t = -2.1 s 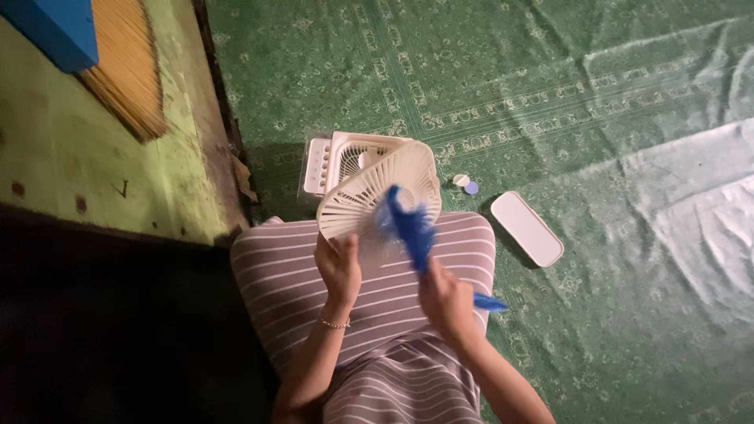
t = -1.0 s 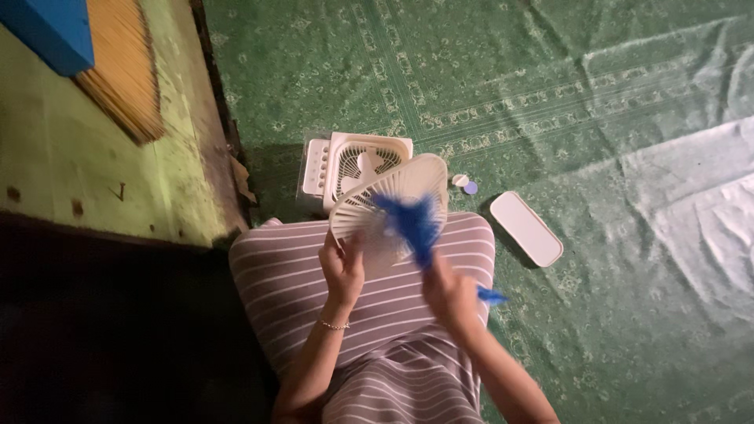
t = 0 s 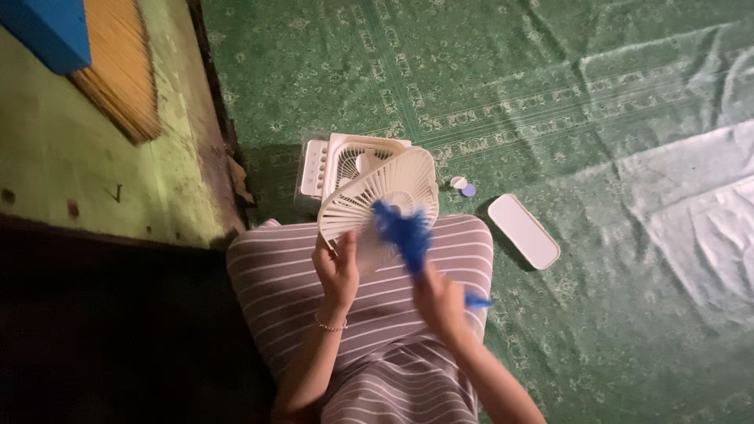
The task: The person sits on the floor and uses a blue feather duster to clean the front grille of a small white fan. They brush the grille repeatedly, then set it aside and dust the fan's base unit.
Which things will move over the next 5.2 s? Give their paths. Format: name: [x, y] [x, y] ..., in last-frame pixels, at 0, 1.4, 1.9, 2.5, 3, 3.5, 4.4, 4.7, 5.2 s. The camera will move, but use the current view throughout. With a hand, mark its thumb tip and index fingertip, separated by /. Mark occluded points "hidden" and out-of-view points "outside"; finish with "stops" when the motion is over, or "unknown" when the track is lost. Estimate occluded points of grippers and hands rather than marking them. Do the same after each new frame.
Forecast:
white fan grille: [379, 204] [404, 248] [404, 234] [397, 229] stops
blue feather duster: [409, 241] [449, 215] [437, 226] [448, 217] [445, 218] [442, 213] [431, 233] [433, 236] [443, 224]
left hand: [350, 233]/[349, 220] [389, 255]/[393, 218] [390, 261]/[385, 212] [383, 257]/[373, 211] [380, 254]/[370, 211] [377, 253]/[364, 213] [374, 258]/[364, 214] stops
right hand: [419, 273]/[420, 257] [435, 247]/[444, 244] [435, 256]/[437, 250] [439, 246]/[443, 248] [437, 246]/[442, 249] [436, 242]/[442, 239] [425, 258]/[434, 265] [421, 264]/[427, 271] [432, 252]/[439, 261]

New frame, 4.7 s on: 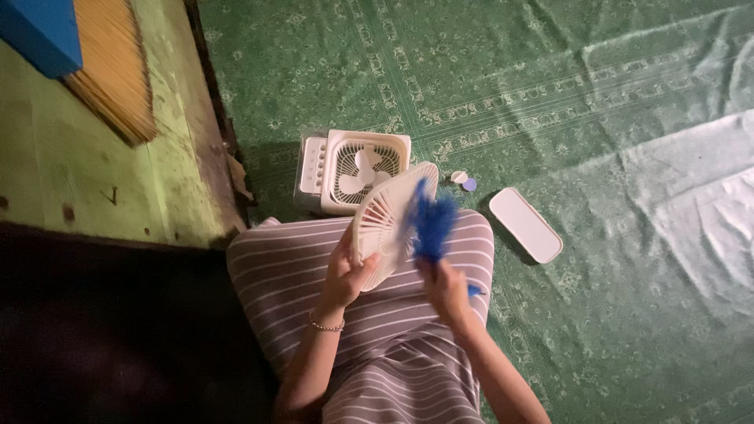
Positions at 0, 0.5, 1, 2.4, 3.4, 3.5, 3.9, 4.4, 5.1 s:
white fan grille: [392, 225] [391, 227] [380, 222] [351, 212] [349, 204] [346, 204] [347, 202] [355, 202] [369, 211]
blue feather duster: [432, 234] [443, 222] [434, 219] [388, 253] [384, 242] [389, 237] [389, 234] [387, 242] [421, 222]
left hand: [376, 256]/[369, 213] [375, 254]/[367, 213] [369, 251]/[356, 209] [336, 251]/[315, 208] [340, 235]/[325, 206] [332, 237]/[319, 207] [332, 237]/[316, 206] [340, 239]/[328, 209] [350, 243]/[343, 210]
right hand: [421, 263]/[427, 269] [431, 250]/[439, 259] [425, 251]/[433, 256] [391, 283]/[397, 279] [384, 275]/[391, 271] [391, 265]/[398, 264] [388, 270]/[395, 265] [388, 279]/[395, 277] [415, 251]/[426, 257]

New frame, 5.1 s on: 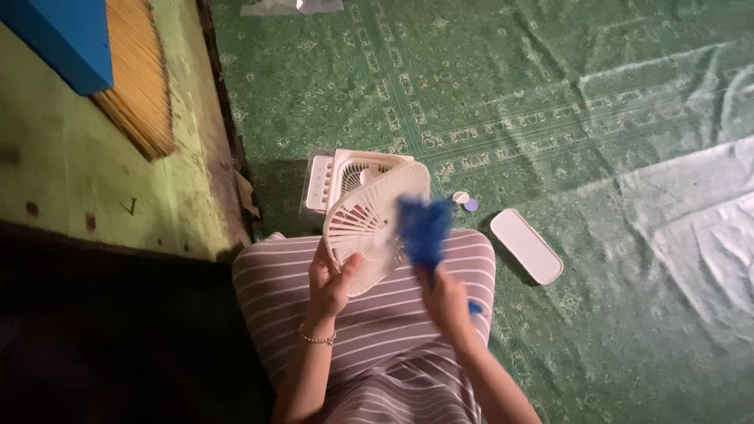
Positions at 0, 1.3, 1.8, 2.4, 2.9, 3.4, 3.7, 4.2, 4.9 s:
white fan grille: [376, 227] [398, 239] [400, 243] [405, 242] [406, 242] [397, 237] [385, 232] [388, 216] [369, 220]
blue feather duster: [424, 239] [454, 225] [460, 220] [459, 226] [462, 230] [459, 222] [414, 262] [404, 264] [442, 233]
left hand: [357, 257]/[351, 225] [385, 264]/[387, 230] [382, 269]/[383, 233] [388, 271]/[388, 233] [387, 276]/[376, 230] [375, 273]/[366, 231] [376, 274]/[373, 235] [376, 270]/[373, 239] [367, 264]/[354, 236]
right hand: [418, 268]/[429, 274] [437, 258]/[441, 260] [443, 251]/[451, 259] [441, 255]/[449, 266] [440, 258]/[447, 273] [440, 253]/[444, 258] [408, 294]/[411, 292] [401, 300]/[407, 300] [428, 261]/[434, 270]

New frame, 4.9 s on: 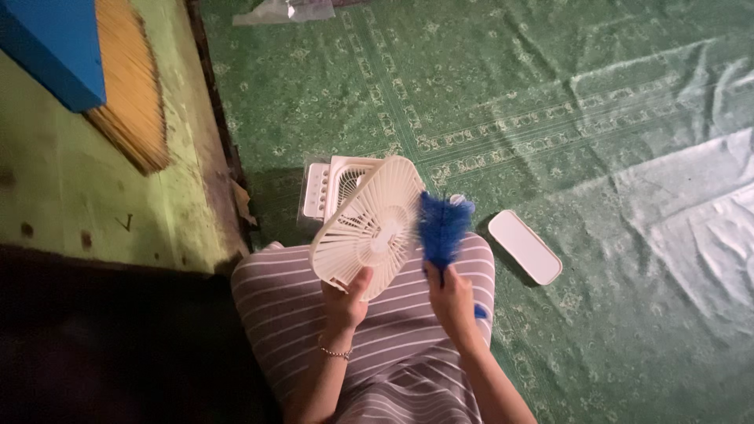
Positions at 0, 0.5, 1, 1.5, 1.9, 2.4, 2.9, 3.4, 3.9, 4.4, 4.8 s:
blue feather duster: [442, 238] [438, 242] [436, 243] [446, 237] [440, 235] [414, 247] [416, 254] [435, 240] [432, 243] [422, 246] [407, 255]
left hand: [367, 272]/[353, 244] [363, 266]/[356, 248] [364, 272]/[344, 245] [366, 269]/[355, 247] [354, 265]/[335, 239] [359, 269]/[346, 246] [368, 273]/[356, 246] [374, 274]/[364, 247] [372, 270]/[362, 246] [363, 266]/[348, 240] [369, 267]/[351, 243]
right hand: [428, 267]/[435, 275] [427, 274]/[434, 282] [424, 277]/[428, 279] [428, 270]/[436, 278] [427, 267]/[439, 261] [409, 276]/[416, 274] [412, 279]/[421, 282] [428, 272]/[431, 272] [423, 271]/[428, 272] [418, 276]/[421, 271] [405, 289]/[409, 284]

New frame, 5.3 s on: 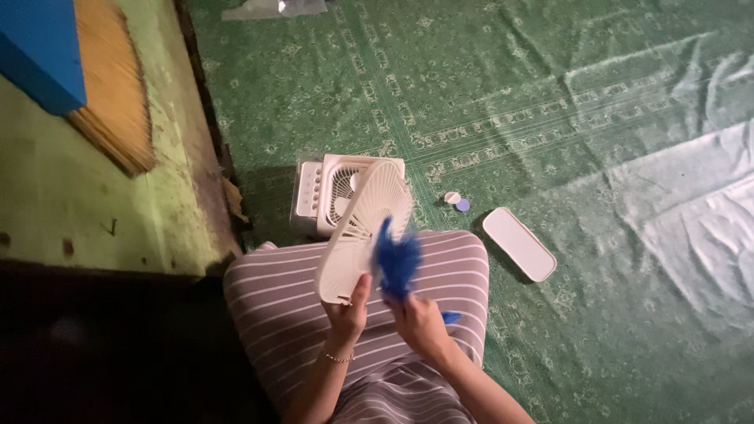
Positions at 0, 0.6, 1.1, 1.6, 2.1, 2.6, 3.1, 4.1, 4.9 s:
white fan grille: [365, 232] [356, 231] [355, 224] [359, 224] [355, 225] [357, 224] [367, 234] [364, 240] [386, 243]
blue feather duster: [398, 266] [397, 262] [396, 267] [410, 252] [403, 263] [411, 245] [423, 248] [405, 252] [433, 240]
left hand: [366, 277]/[357, 262] [356, 277]/[342, 258] [353, 271]/[340, 249] [353, 267]/[344, 242] [320, 263]/[332, 238] [331, 264]/[332, 244] [346, 275]/[344, 252] [337, 271]/[338, 254] [360, 273]/[370, 265]
right hand: [393, 301]/[394, 296] [393, 290]/[401, 291] [398, 297]/[397, 293] [408, 286]/[413, 284] [418, 292]/[420, 273] [415, 282]/[422, 273] [419, 284]/[424, 282] [416, 285]/[418, 270] [426, 278]/[432, 264]

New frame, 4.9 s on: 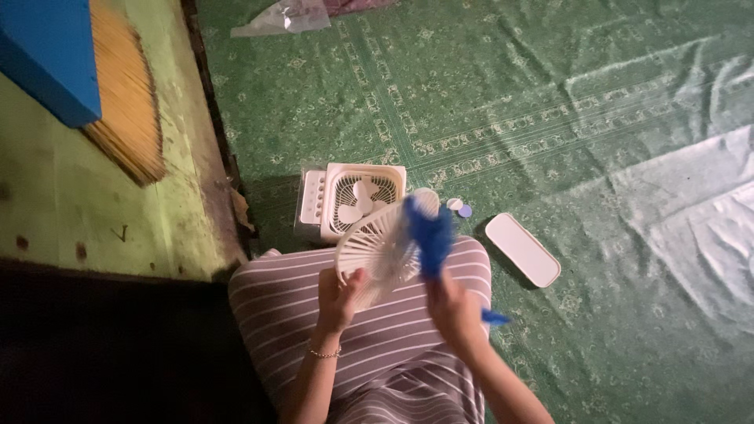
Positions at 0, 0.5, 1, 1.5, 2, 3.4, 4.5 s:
white fan grille: [385, 246] [393, 256] [396, 259] [389, 246] [374, 239] [368, 237] [388, 236]
blue feather duster: [432, 244] [449, 237] [441, 244] [412, 273] [425, 236] [411, 248] [420, 255]
left hand: [359, 276]/[370, 268] [372, 277]/[380, 266] [375, 274]/[382, 268] [373, 273]/[376, 267] [356, 280]/[361, 255] [318, 293]/[334, 256] [338, 287]/[362, 255]
right hand: [426, 281]/[432, 268] [440, 271]/[446, 271] [436, 276]/[441, 272] [408, 306]/[410, 299] [416, 269]/[421, 270] [410, 276]/[419, 283] [420, 288]/[424, 285]

